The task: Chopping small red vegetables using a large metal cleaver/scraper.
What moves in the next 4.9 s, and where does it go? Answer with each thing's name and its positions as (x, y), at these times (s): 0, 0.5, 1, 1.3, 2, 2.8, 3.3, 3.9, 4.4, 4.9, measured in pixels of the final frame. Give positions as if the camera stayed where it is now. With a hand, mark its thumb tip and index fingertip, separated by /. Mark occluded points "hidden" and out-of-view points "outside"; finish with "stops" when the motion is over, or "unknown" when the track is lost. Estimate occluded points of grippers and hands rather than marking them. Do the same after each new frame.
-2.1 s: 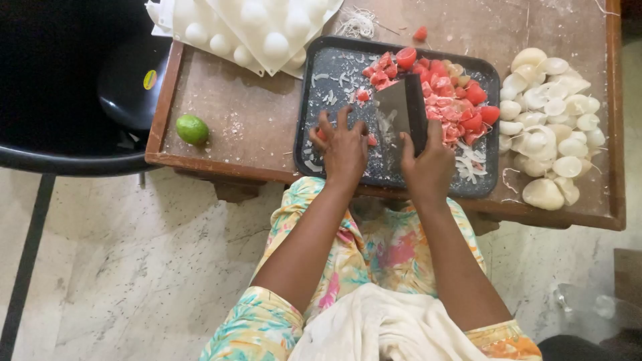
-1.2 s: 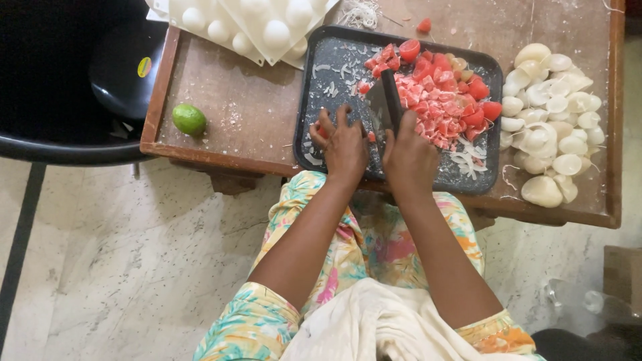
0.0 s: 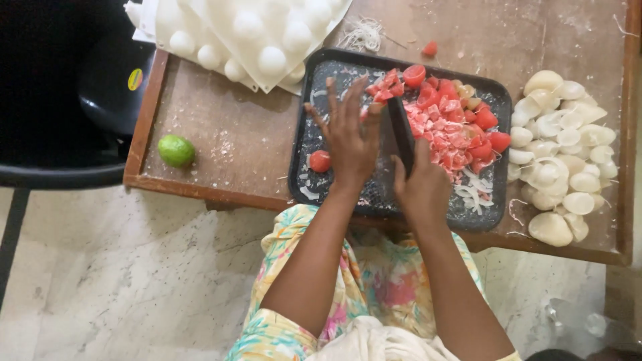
metal scraper with black handle: (397, 135) (379, 143) (439, 138) (536, 172) (426, 172) (405, 162) (403, 164) (379, 152) (530, 160) (589, 230)
rounded red piece: (319, 160) (319, 160) (327, 168) (331, 172) (375, 180) (379, 181) (380, 183) (372, 184) (439, 228) (448, 228)
left hand: (376, 108)/(363, 78) (341, 107)/(327, 81) (326, 115)/(335, 89) (332, 168)/(331, 149) (374, 181)/(366, 160) (376, 181)/(366, 145) (375, 182)/(367, 138) (370, 175)/(349, 136) (366, 171)/(368, 161) (440, 241)/(448, 211)
right hand: (395, 157)/(416, 149) (387, 162)/(409, 151) (445, 155)/(469, 144) (526, 186)/(552, 194) (431, 192)/(454, 184) (416, 185)/(436, 173) (415, 189)/(438, 175) (396, 176)/(413, 157) (515, 177)/(548, 176) (589, 250)/(597, 252)

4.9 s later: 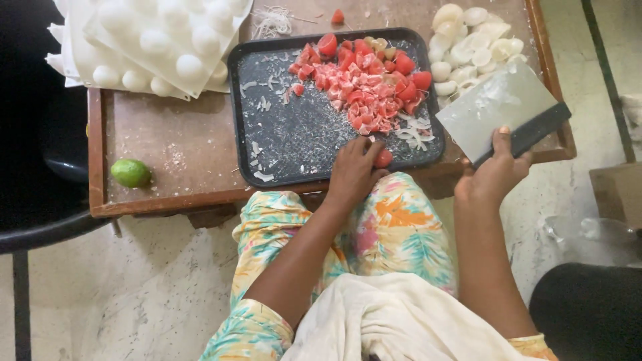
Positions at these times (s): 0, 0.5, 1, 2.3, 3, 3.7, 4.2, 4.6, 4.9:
metal scraper with black handle: (502, 112) (406, 119) (337, 118) (333, 117) (324, 110) (325, 116) (323, 114) (327, 114) (328, 108)
rounded red piece: (382, 157) (327, 141) stops
left hand: (387, 174)/(382, 145) (333, 149)/(319, 133) (321, 152)/(313, 133) (328, 147)/(302, 125) (332, 147)/(302, 123) (316, 42)/(309, 30) (300, 67)/(321, 57) (307, 69)/(329, 75) (310, 67)/(327, 75)
right hand: (505, 128)/(519, 130) (409, 133)/(436, 125) (349, 135)/(359, 118) (346, 134)/(357, 116) (341, 132)/(354, 114) (343, 129)/(341, 100) (342, 126)/(338, 100) (335, 124)/(339, 107) (340, 124)/(341, 106)

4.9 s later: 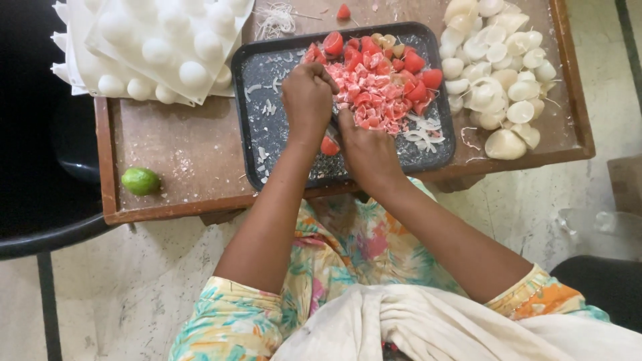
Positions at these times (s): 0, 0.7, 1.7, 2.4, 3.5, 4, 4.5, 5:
metal scraper with black handle: (334, 120) (337, 140) (338, 135) (327, 125) (415, 94) (408, 101) (399, 109) (347, 120)
left hand: (315, 79)/(333, 86) (322, 79)/(325, 82) (322, 84)/(333, 90) (303, 92)/(315, 59) (324, 102)/(312, 85) (347, 148)/(333, 130) (328, 151)/(325, 137) (313, 149)/(312, 141)
right hand: (347, 136)/(348, 118) (343, 142)/(343, 121) (338, 132)/(345, 135) (327, 135)/(339, 132) (412, 104)/(414, 104) (406, 110)/(407, 112) (394, 119)/(423, 104) (355, 137)/(373, 110)

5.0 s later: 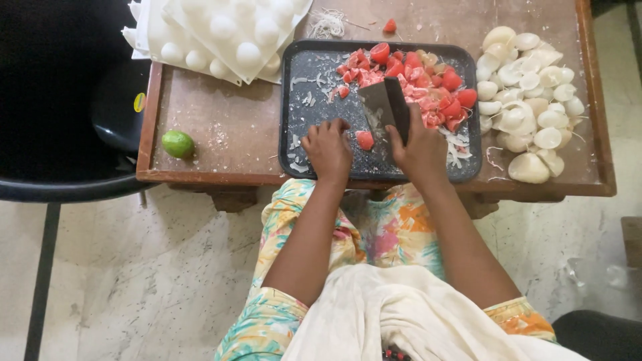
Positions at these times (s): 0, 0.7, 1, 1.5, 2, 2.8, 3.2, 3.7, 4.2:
metal scraper with black handle: (385, 110) (364, 103) (360, 102) (361, 106) (362, 108) (365, 109) (416, 98) (419, 118) (412, 124)
left hand: (345, 135)/(346, 127) (328, 88)/(325, 81) (358, 74)/(346, 50) (354, 82)/(344, 58) (354, 82)/(338, 59) (360, 86)/(340, 61) (321, 70)/(316, 54) (374, 153)/(380, 128) (377, 149)/(364, 131)
right hand: (390, 127)/(411, 104) (377, 122)/(387, 93) (366, 119)/(373, 93) (366, 115)/(375, 99) (363, 116)/(373, 98) (369, 123)/(377, 100) (416, 111)/(437, 96) (420, 123)/(444, 105) (416, 130)/(439, 112)

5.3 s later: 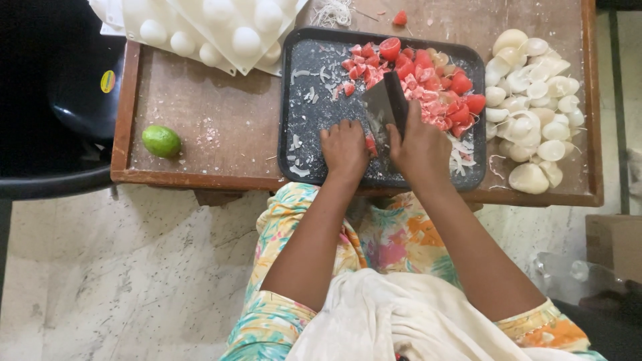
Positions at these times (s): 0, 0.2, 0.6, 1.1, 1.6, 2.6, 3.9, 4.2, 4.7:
metal scraper with black handle: (386, 110) (379, 108) (384, 107) (383, 113) (381, 112) (388, 111) (463, 91) (448, 133) (447, 125)
red half piece with pale cut face: (344, 162) (344, 162) (344, 162) (344, 162) (344, 162) (344, 162) (344, 162) (349, 161) (358, 144)
left hand: (369, 152)/(357, 132) (369, 150)/(357, 132) (359, 145)/(356, 132) (384, 57)/(360, 22) (386, 80)/(381, 41) (388, 73)/(383, 41) (344, 141)/(328, 133) (338, 158)/(338, 145) (349, 135)/(346, 131)
right hand: (391, 126)/(413, 106) (387, 124)/(407, 104) (388, 123)/(409, 100) (381, 124)/(399, 106) (380, 121)/(395, 109) (386, 122)/(402, 105) (454, 102)/(476, 97) (443, 146)/(471, 139) (444, 138)/(469, 134)

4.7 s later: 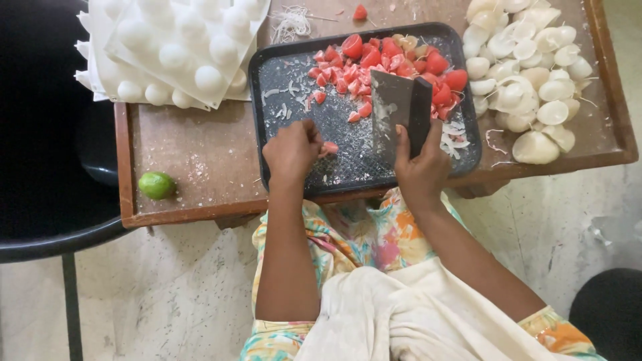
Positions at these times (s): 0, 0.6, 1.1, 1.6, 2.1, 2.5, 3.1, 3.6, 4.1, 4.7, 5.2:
metal scraper with black handle: (401, 115) (383, 121) (377, 130) (359, 126) (354, 119) (343, 93) (342, 97) (339, 105) (327, 116) (363, 122) (403, 137)
red half piece with pale cut face: (327, 149) (345, 149) (348, 155) (342, 157) (342, 157) (342, 157) (342, 157) (342, 157) (342, 157) (342, 157) (363, 161)
left hand: (317, 143)/(315, 140) (316, 135)/(314, 126) (346, 157)/(340, 143) (328, 135)/(330, 134) (315, 71)/(308, 62) (350, 76)/(341, 50) (349, 83)/(355, 62) (347, 77)/(328, 50) (331, 93)/(306, 59) (301, 93)/(295, 74) (343, 170)/(354, 141)
right hand: (401, 129)/(426, 119) (386, 134)/(412, 118) (381, 137)/(403, 112) (364, 132)/(380, 107) (357, 134)/(373, 104) (350, 132)/(363, 101) (348, 133)/(357, 108) (343, 123)/(352, 104) (340, 144)/(343, 116) (369, 127)/(384, 109) (406, 142)/(427, 126)

